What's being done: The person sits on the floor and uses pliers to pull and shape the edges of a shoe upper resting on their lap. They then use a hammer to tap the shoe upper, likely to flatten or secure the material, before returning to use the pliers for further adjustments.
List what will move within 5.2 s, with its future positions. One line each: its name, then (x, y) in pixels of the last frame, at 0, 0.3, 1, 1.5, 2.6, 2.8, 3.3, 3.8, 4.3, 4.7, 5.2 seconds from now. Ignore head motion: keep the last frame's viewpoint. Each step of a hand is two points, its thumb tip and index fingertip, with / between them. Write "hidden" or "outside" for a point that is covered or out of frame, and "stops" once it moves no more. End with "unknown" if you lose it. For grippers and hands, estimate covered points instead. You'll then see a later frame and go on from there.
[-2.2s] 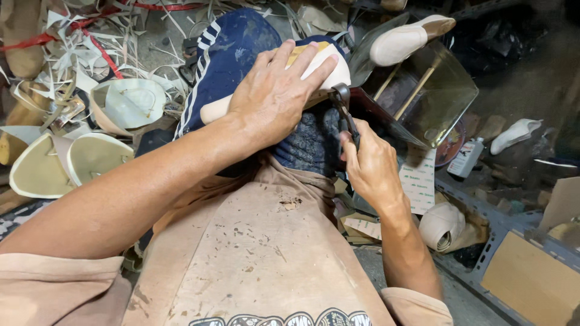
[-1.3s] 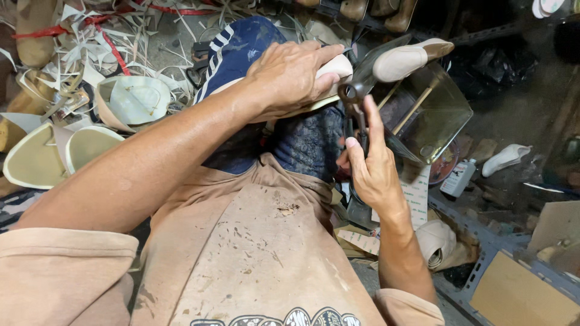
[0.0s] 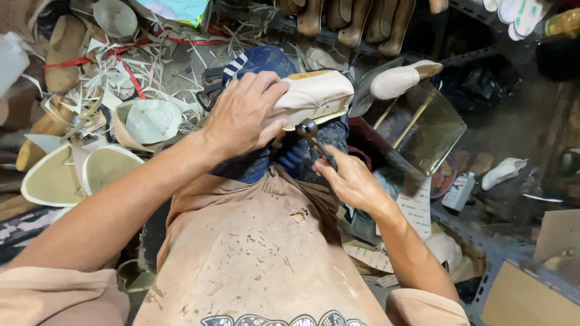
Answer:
cream shoe upper on a last: (292, 100) (291, 97) (303, 101) (301, 101) (308, 100) (306, 100) (305, 102) (310, 115) (303, 115) (305, 105) (311, 115)
dark metal pliers: (319, 148) (315, 143) (320, 150) (321, 149) (323, 147) (322, 148) (324, 150) (333, 153) (333, 161) (321, 152) (322, 158)
left hand: (284, 124)/(289, 88) (295, 101)/(289, 89) (292, 99)/(293, 90) (289, 107)/(287, 93) (296, 109)/(292, 94) (289, 97)/(285, 97) (289, 108)/(289, 97) (306, 130)/(303, 123) (297, 122)/(297, 110) (292, 112)/(292, 102) (299, 126)/(304, 115)
right hand: (318, 161)/(316, 162) (313, 156)/(308, 158) (318, 156)/(309, 152) (318, 156)/(309, 154) (318, 155)/(309, 153) (318, 154)/(309, 152) (319, 156)/(310, 167) (334, 166)/(332, 173) (334, 171)/(326, 170) (319, 159)/(309, 169) (327, 168)/(316, 165)

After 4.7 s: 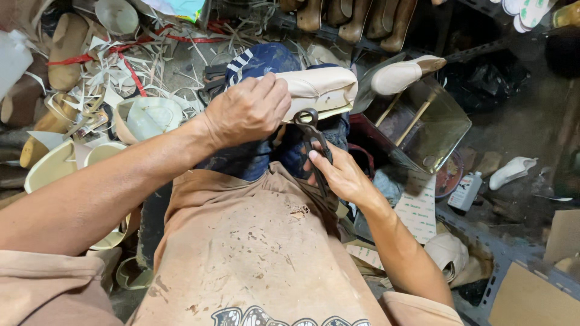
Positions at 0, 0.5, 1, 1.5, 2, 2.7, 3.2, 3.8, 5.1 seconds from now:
cream shoe upper on a last: (297, 96) (303, 106) (299, 104) (297, 104) (298, 103) (301, 105) (297, 107) (304, 103) (295, 113)
dark metal pliers: (314, 145) (317, 151) (330, 141) (325, 134) (320, 149) (324, 148) (331, 148) (302, 188) (302, 188)
wooden-handled hammer: outside outside outside outside outside outside outside outside (306, 59)
left hand: (284, 102)/(283, 93) (290, 116)/(296, 106) (280, 126)/(283, 88) (280, 111)/(287, 88) (301, 119)/(303, 84) (300, 121)/(309, 89) (301, 122)/(313, 90) (309, 100)/(303, 70) (297, 105)/(284, 100)
right hand: (313, 152)/(303, 163) (321, 161)/(311, 159) (333, 151)/(330, 146) (332, 144)/(332, 129) (327, 158)/(333, 152) (327, 157)/(336, 156) (331, 157)/(337, 159) (308, 199)/(309, 170) (316, 72)/(318, 68)

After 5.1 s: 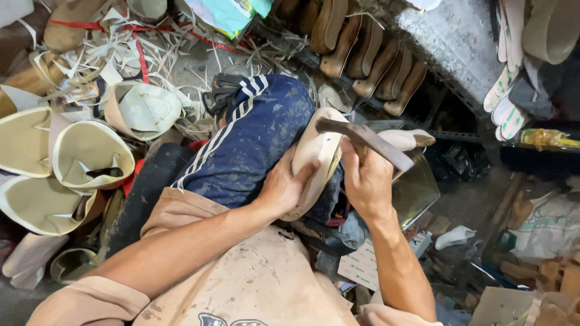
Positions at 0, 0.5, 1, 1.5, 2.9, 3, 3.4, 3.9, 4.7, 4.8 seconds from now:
cream shoe upper on a last: (314, 163) (316, 163) (319, 163) (323, 160) (296, 158) (298, 156) (296, 158) (293, 157) (308, 170) (308, 168)
wooden-handled hammer: (364, 149) (366, 160) (365, 178) (350, 192) (370, 208) (362, 203) (322, 191) (353, 193) (413, 207) (386, 202)
left hand: (321, 160)/(304, 145) (319, 161)/(300, 142) (325, 167)/(308, 137) (329, 186)/(314, 138) (276, 175)/(293, 144) (278, 175)/(294, 145) (279, 176)/(295, 146) (276, 175)/(292, 145) (273, 190)/(294, 171) (275, 190)/(295, 169)
right hand: (350, 141)/(350, 136) (353, 152)/(343, 169) (356, 175)/(347, 190) (334, 183)/(337, 182) (354, 203)/(344, 212) (348, 198)/(334, 207) (306, 181)/(314, 182) (339, 188)/(344, 192) (393, 203)/(382, 202) (367, 195)/(367, 195)

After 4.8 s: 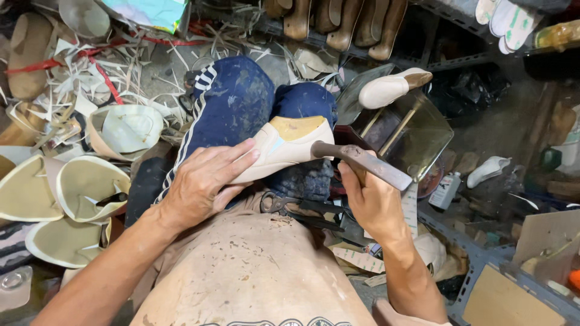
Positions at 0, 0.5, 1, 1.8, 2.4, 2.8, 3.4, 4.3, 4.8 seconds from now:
cream shoe upper on a last: (274, 150) (273, 155) (265, 154) (268, 155) (312, 127) (289, 186) (274, 169) (282, 135) (275, 116)
dark metal pliers: (299, 209) (299, 209) (299, 209) (299, 209) (299, 209) (307, 215) (331, 208) (303, 201) (309, 166)
wooden-handled hammer: (361, 166) (387, 161) (351, 167) (412, 83) outside stops
left hand: (247, 181)/(259, 155) (243, 170)/(245, 136) (239, 168)/(240, 136) (251, 199)/(242, 168) (336, 156)/(325, 86) (289, 219)/(269, 169) (292, 193)/(265, 136) (294, 126)/(294, 132) (302, 125)/(296, 126)
right hand: (343, 162)/(345, 161) (365, 157)/(366, 154) (337, 157)/(339, 163) (395, 75)/(386, 50) (398, 31)/(403, 5) (300, 212)/(310, 201) (319, 210)/(310, 200) (298, 216)/(294, 221) (301, 175)/(300, 192)

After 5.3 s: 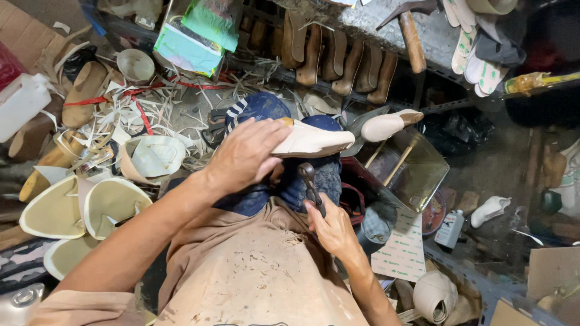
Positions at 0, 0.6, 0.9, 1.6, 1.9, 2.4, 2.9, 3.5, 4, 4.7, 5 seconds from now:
cream shoe upper on a last: (297, 139) (297, 142) (296, 136) (301, 130) (303, 132) (307, 133) (306, 134) (312, 138) (310, 140) (304, 137) (306, 135)
dark metal pliers: (314, 192) (309, 186) (310, 179) (308, 168) (306, 177) (307, 176) (315, 160) (330, 180) (336, 169) (347, 170) (332, 193)
left hand: (282, 160)/(291, 129) (283, 162)/(296, 142) (283, 154)/(296, 136) (286, 144)/(295, 124) (283, 153)/(295, 129) (294, 152)/(299, 125) (292, 139)/(298, 118) (302, 155)/(317, 127) (303, 154)/(316, 126) (311, 150)/(318, 120) (309, 146)/(317, 120)
right hand: (308, 204)/(305, 212) (306, 199)/(305, 186) (308, 196)/(300, 193) (310, 177)/(310, 171) (311, 192)/(313, 178) (311, 186)/(311, 179) (318, 174)/(322, 151) (334, 196)/(338, 165) (338, 176)/(342, 169) (345, 180)/(353, 170) (331, 201)/(332, 185)

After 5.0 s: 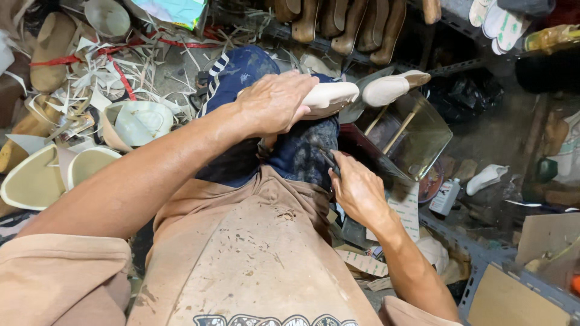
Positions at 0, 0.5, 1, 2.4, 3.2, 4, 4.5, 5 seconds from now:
cream shoe upper on a last: (304, 100) (304, 99) (304, 103) (308, 106) (313, 105) (309, 107) (315, 107) (305, 113)
dark metal pliers: (332, 163) (347, 123) (334, 143) (336, 151) (340, 138) (339, 138) (342, 141) (334, 154)
left hand: (307, 112)/(316, 83) (307, 103)/(323, 76) (310, 121)/(321, 91) (316, 112)/(328, 90) (318, 113)/(328, 89) (321, 114)/(331, 95) (327, 111)/(334, 93) (329, 129)/(326, 107)
right hand: (330, 172)/(331, 154) (351, 139)/(353, 129) (337, 150)/(337, 155) (338, 162)/(334, 150) (339, 139)/(340, 135) (346, 147)/(336, 141) (337, 145)/(336, 147) (334, 158)/(336, 166)

